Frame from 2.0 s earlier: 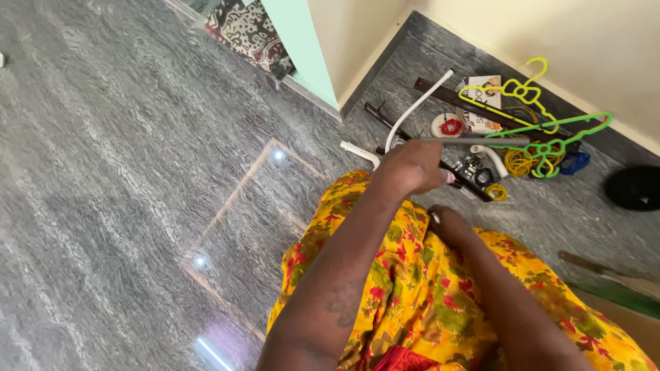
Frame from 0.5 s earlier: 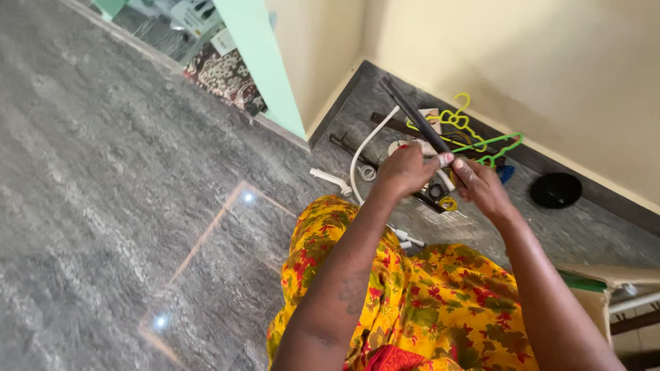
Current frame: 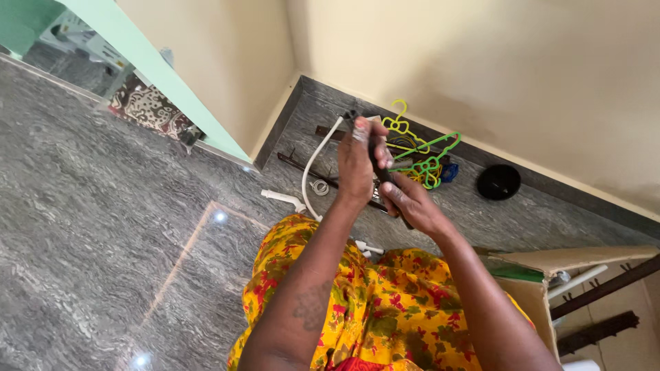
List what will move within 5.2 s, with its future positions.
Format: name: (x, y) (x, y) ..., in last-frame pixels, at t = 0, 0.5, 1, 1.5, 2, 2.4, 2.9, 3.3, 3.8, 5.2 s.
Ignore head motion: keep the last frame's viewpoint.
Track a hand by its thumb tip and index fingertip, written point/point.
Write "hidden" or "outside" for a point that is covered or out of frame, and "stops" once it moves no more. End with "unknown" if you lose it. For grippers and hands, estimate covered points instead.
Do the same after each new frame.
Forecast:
black straight pipe: (379, 170) (357, 146) (450, 154) (473, 136) (454, 143) (452, 168) (567, 202) (619, 280) hidden hidden
white flexible hose with end nuts: (304, 188) (304, 188) (304, 188) (304, 188) (304, 188) (304, 188) (304, 188) (304, 188) (304, 188) (313, 170)
left hand: (359, 123)/(379, 136) (281, 120)/(307, 123) (382, 138)/(398, 136) (423, 196)/(412, 190) (425, 201)/(413, 202) (439, 211)/(415, 212) (381, 229)/(362, 224) (381, 220)/(364, 212) (355, 197)/(340, 193) (337, 187)/(326, 181)
right hand: (385, 186)/(387, 197) (475, 156)/(474, 159) (461, 149)/(438, 150) (468, 145)/(467, 135) (437, 150)/(440, 150) (489, 141)/(465, 144) (630, 172)/(609, 177) (645, 243)/(639, 257) unknown

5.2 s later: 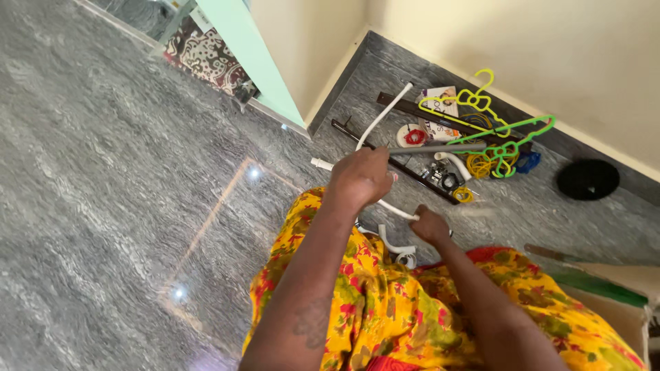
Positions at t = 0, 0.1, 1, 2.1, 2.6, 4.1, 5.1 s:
white flexible hose with end nuts: (360, 147) (358, 146) (430, 169) (435, 195) (436, 199) (544, 220) (653, 216)
left hand: (392, 178)/(378, 168) (402, 170)/(393, 162) (492, 145)/(489, 143) (490, 157)/(501, 151) (495, 162)/(508, 155) (457, 101)/(460, 53) (465, 211)/(449, 200)
right hand: (411, 222)/(417, 213) (421, 210)/(428, 198) (650, 171)/(653, 138) (579, 176)/(600, 138) (592, 163)/(606, 135) (509, 176)/(495, 183) outside

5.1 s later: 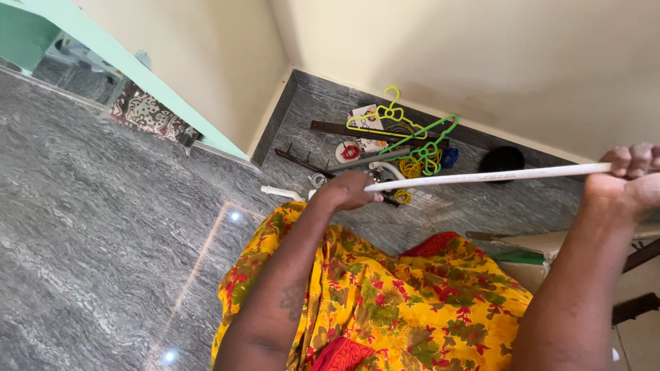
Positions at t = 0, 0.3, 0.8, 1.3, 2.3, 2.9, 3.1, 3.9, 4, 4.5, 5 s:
white flexible hose with end nuts: (495, 176) (492, 162) (481, 165) (447, 162) (365, 162) (380, 169) (384, 174) (407, 176) (406, 181) (407, 182) (418, 159)
left hand: (382, 201)/(371, 195) (360, 153)/(355, 139) (340, 118)/(335, 95) (390, 155)/(396, 132) (376, 129)/(372, 139) (411, 169)/(391, 170) (417, 184)/(401, 180) (379, 142)/(357, 150) (361, 133)/(343, 138) (346, 123)/(341, 92) (297, 98)/(296, 82)
right hand: outside/(659, 165) outside (657, 155)/(641, 164) (621, 144)/(580, 140) (423, 171)/(425, 164) (392, 185)/(387, 175) (395, 188)/(389, 178) (409, 185)/(416, 172) (405, 189)/(413, 177) (411, 187)/(412, 184) (424, 163)/(420, 157)

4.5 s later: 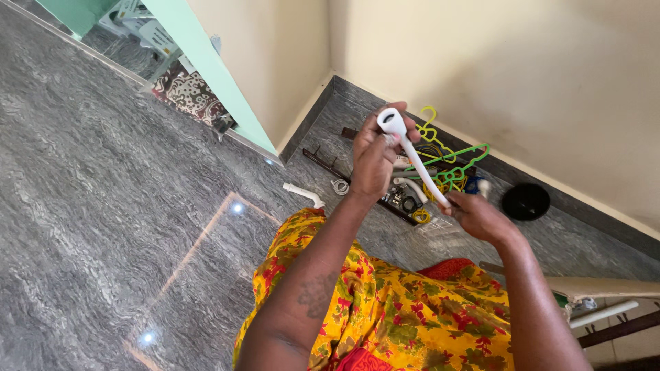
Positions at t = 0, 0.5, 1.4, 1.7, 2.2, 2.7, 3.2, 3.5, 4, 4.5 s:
white flexible hose with end nuts: (445, 204) (461, 183) (508, 186) (512, 190) (464, 230) (432, 253) (425, 228) (428, 225) (440, 230) (439, 202)
left hand: (399, 137)/(400, 107) (354, 105)/(353, 91) (418, 160)/(425, 175) (333, 129)/(359, 130) (342, 110)/(363, 132) (418, 162)/(416, 179) (443, 192)/(436, 190) (440, 193)/(435, 189) (450, 207)/(453, 175) (457, 199)/(465, 176)
right hand: (444, 209)/(444, 206) (463, 187)/(459, 181) (609, 169)/(544, 189) (602, 169)/(543, 189) outside/(640, 171) (601, 171)/(543, 164) (525, 175)/(468, 170) (510, 178)/(461, 175) (507, 173)/(464, 155) (489, 173)/(458, 161)

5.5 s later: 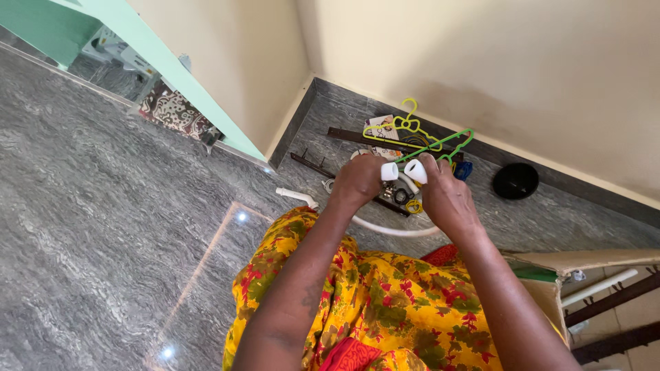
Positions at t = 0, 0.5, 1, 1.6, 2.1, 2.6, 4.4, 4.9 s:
white flexible hose with end nuts: (400, 233) (403, 256) (401, 262) (392, 263) (394, 250) (408, 223) (575, 285) (575, 285)
left hand: (377, 177)/(386, 174) (374, 187)/(379, 188) (379, 202)/(382, 205) (380, 200)/(382, 204) (413, 209)/(402, 192) (341, 124)/(344, 136) (377, 217)/(362, 203) (362, 203)/(348, 191)
right hand: (426, 183)/(421, 158) (429, 200)/(408, 179) (429, 211)/(402, 194) (420, 216)/(409, 202) (413, 207)/(406, 189) (472, 151)/(470, 148) (600, 211)/(647, 200) (358, 291)/(357, 271)

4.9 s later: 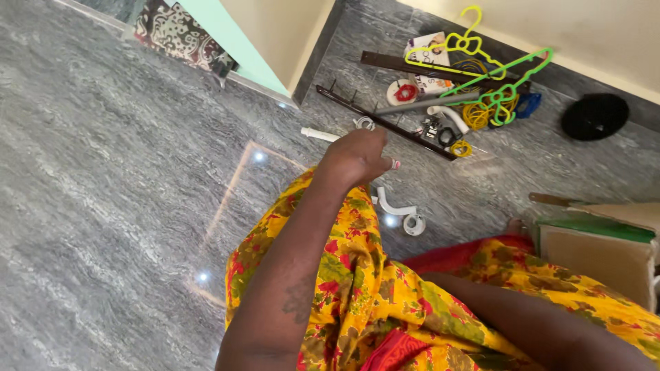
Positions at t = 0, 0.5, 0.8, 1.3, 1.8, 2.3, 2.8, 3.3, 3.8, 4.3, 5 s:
short white curved pipe: (390, 208) (390, 208) (398, 187) (412, 149) (404, 57) (445, 108) (416, 97) (419, 89) (411, 85) (399, 87) (412, 74)
white round plastic flange: (414, 225) (414, 225) (410, 211) (405, 188) (463, 165) (497, 116) (469, 106) (480, 101) (473, 92) (463, 98) (488, 91)
left hand: (395, 165)/(376, 149) (387, 167)/(375, 151) (389, 174)/(378, 153) (398, 162)/(389, 144) (419, 71)/(423, 53) (469, 110)/(449, 108) (442, 102)/(426, 100) (457, 100)/(443, 95) (448, 89)/(434, 85) (427, 85)/(415, 86) (444, 85)/(430, 80)
right hand: (385, 253)/(384, 230) (412, 226)/(405, 211) (395, 222)/(395, 206) (407, 179)/(414, 164) (467, 137)/(478, 113) (559, 82)/(501, 81) (503, 124)/(482, 69) (517, 102)/(485, 69) (522, 90)/(484, 70) (481, 111)/(478, 82) (510, 103)/(493, 83)

